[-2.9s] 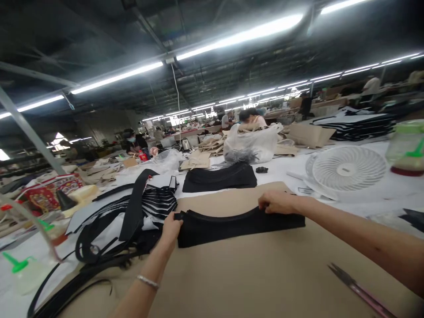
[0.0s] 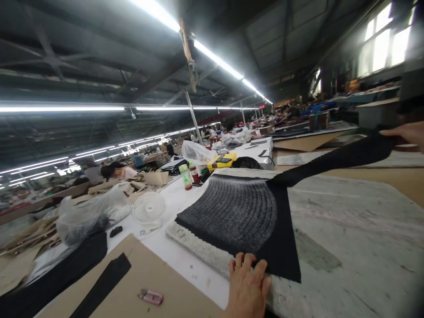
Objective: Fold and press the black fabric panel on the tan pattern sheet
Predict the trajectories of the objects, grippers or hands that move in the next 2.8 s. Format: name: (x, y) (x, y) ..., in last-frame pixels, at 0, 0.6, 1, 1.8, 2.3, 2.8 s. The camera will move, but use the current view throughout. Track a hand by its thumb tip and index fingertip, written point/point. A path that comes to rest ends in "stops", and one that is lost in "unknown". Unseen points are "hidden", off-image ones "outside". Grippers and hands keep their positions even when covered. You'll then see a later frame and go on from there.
left hand: (269, 279)/(270, 265) (252, 276)/(250, 264) outside unknown

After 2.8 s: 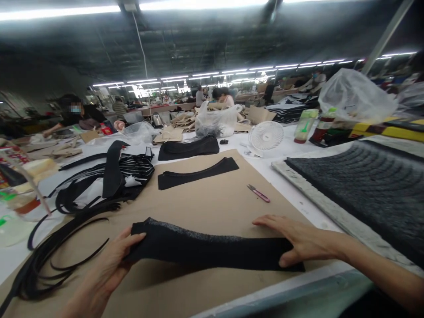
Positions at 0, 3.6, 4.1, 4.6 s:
black curved fabric panel with glued edge: (222, 253) (213, 252) stops
thin black curved strip: hidden (282, 247) (169, 263) (200, 243)
left hand: (147, 235)/(146, 225) outside (155, 253)/(155, 259) (152, 238)/(151, 240)

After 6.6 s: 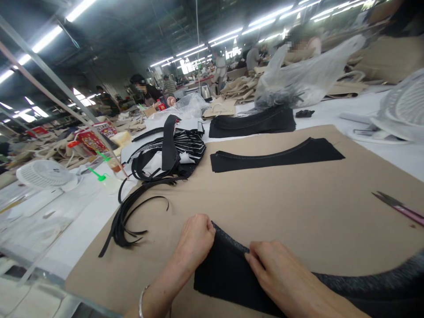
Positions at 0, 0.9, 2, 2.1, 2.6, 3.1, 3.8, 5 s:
thin black curved strip: (291, 276) (292, 278) (312, 284) (314, 286) (315, 285) (319, 288) (328, 289) (321, 287)
left hand: (210, 230)/(214, 235) (209, 230)/(209, 231) (232, 274)/(249, 259) (236, 275)/(252, 260) (242, 279)/(257, 262) (256, 283)/(272, 269) (293, 307)/(306, 283) outside/(330, 295)
right hand: (251, 251)/(255, 271) (252, 252)/(253, 263) (289, 268)/(307, 290) (291, 270)/(306, 289) (291, 269)/(300, 283) (295, 271)/(289, 255) (391, 284)/(418, 304) (392, 294)/(408, 307)

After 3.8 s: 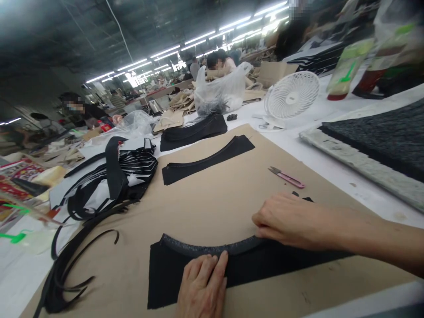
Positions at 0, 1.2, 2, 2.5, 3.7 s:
left hand: (220, 276)/(226, 253) (236, 276)/(239, 253) (263, 267)/(264, 245) (268, 261)/(270, 240) (289, 247)/(292, 225)
right hand: (260, 229)/(272, 234) (267, 234)/(275, 238) (277, 234)/(286, 225) (292, 219)/(296, 219) (292, 215)/(294, 210)

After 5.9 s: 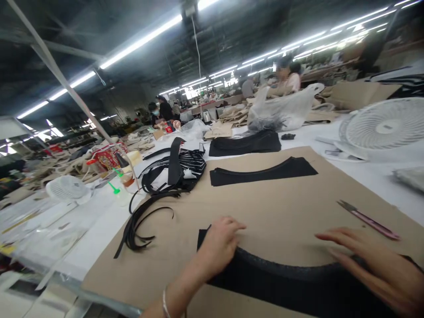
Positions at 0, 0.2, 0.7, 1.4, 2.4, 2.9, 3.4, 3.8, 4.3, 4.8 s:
left hand: (239, 240)/(251, 231) (214, 237)/(224, 228) (211, 235)/(215, 232) (211, 230)/(217, 232) (198, 233)/(211, 232) (200, 241)/(211, 236) (199, 240)/(210, 235) stops
right hand: (310, 248)/(300, 236) (245, 247)/(238, 236) (222, 239)/(220, 237) (224, 238)/(216, 235) (222, 241)/(216, 238) (219, 239)/(211, 234) (222, 236)/(211, 231) (221, 239)/(210, 236) (223, 239)/(210, 234) (223, 245)/(207, 232)

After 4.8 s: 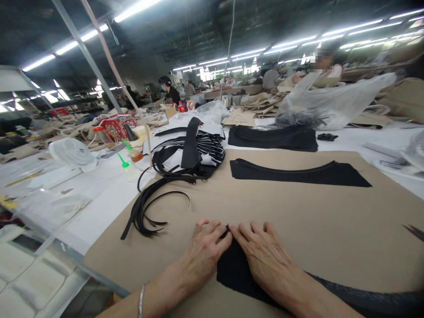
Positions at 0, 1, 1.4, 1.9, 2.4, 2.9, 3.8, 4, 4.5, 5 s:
left hand: (224, 244)/(235, 234) (220, 240)/(237, 229) (228, 233)/(243, 230) (251, 248)/(265, 255) (255, 250)/(267, 256) (260, 248)/(272, 258) (265, 253)/(264, 262) (270, 261)/(267, 262) (247, 252)/(261, 255) (242, 256)/(258, 255)
right hand: (250, 249)/(230, 230) (264, 255)/(250, 231) (272, 260)/(267, 254) (276, 265)/(270, 260) (284, 267)/(279, 266) (287, 264)/(276, 263) (290, 273)/(275, 267) (289, 275)/(277, 269) (289, 271)/(274, 261) (281, 265)/(259, 252)

